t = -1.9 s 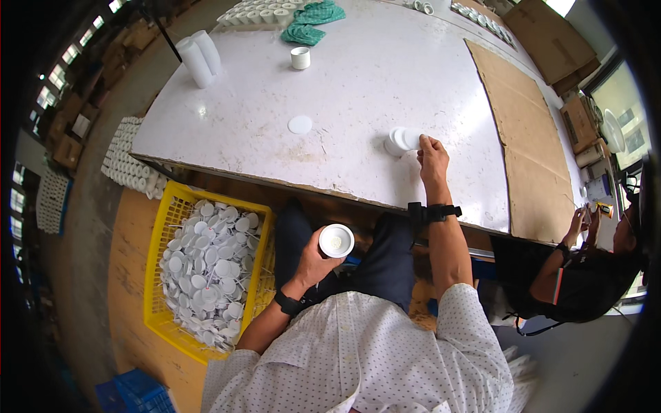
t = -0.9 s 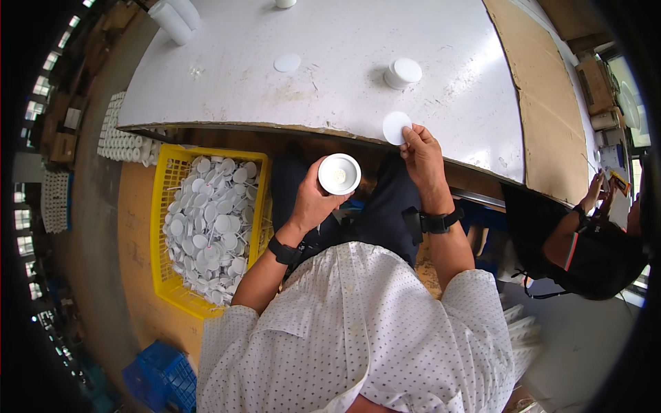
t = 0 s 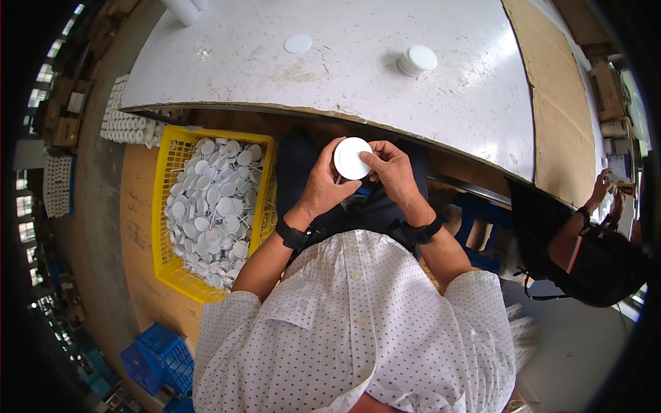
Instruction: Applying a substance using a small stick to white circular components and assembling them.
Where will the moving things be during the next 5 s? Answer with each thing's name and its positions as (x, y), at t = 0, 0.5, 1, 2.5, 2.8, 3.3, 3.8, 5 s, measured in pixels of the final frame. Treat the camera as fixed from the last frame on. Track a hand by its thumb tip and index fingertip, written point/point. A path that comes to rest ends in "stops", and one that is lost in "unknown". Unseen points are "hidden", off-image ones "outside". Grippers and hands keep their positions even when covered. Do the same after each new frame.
white round lamp housing: hidden hidden hidden (457, 46) (457, 46) (457, 48) (442, 103) (339, 160)
left hand: (358, 180)/(345, 139) (352, 161)/(344, 141) (352, 162)/(344, 144) (240, 272)/(241, 273) (257, 221)/(263, 225) (263, 219)/(265, 220) (368, 163)/(361, 125) (354, 183)/(339, 144)
right hand: (362, 152)/(364, 149) (357, 156)/(364, 151) (358, 158)/(368, 156) (375, 155)/(375, 157) (455, 84)/(459, 90) (447, 51)/(473, 47) (426, 120)/(461, 83) (429, 56)/(437, 70)

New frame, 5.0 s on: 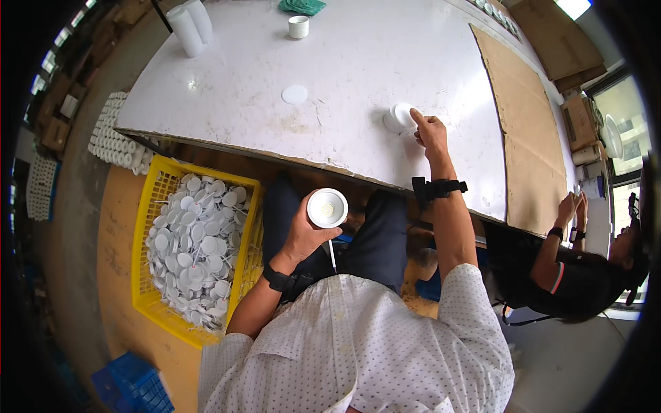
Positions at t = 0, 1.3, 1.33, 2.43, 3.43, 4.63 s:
white round lamp housing: (327, 209) (340, 200) (340, 200) (342, 205) (215, 227) hidden
thin white disc: (406, 115) (389, 166) (388, 168) (342, 203) (216, 226) hidden
left hand: (341, 230)/(327, 193) (351, 223)/(338, 187) (351, 223)/(338, 187) (343, 209)/(341, 186) (218, 218)/(211, 214) (255, 285)/(258, 285)
right hand: (411, 111)/(418, 124) (395, 169)/(392, 165) (393, 174)/(390, 167) (349, 226)/(346, 209) (391, 190)/(398, 172) (422, 223)/(425, 209)

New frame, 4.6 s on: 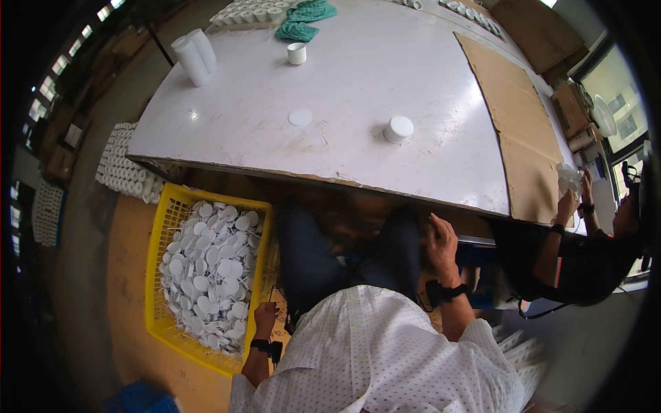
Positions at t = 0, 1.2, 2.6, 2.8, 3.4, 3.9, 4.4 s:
left hand: (273, 305)/(276, 306) (284, 318)/(283, 316) (304, 350)/(296, 348) (304, 345)/(294, 348) (322, 362)/(324, 368) (328, 404)/(334, 407) (327, 389)/(324, 390)
right hand: (431, 228)/(433, 215) (332, 166)/(331, 148) (456, 188)/(455, 177) (452, 204)/(452, 192) (429, 197)/(430, 189) (425, 202)/(424, 195) (485, 166)/(480, 158)

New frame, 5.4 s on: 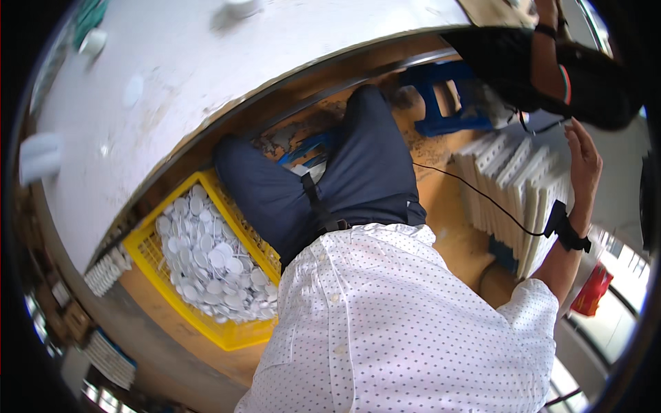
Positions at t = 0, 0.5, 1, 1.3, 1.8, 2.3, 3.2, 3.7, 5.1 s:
short stack of white discs: (241, 6) (241, 6) (241, 6) (241, 6) outside outside outside (241, 15) (206, 47)
thin white disc: (133, 91) (133, 91) (133, 91) (133, 91) (133, 91) (133, 91) (133, 91) (154, 75) (205, 41)
left hand: (305, 306)/(303, 298) (252, 293)/(253, 285) (280, 290)/(276, 276) (275, 239)/(266, 222) (255, 220)/(246, 184) (277, 197)/(276, 176) (147, 122)/(143, 117) (159, 82)/(134, 91) (190, 42)/(181, 43)

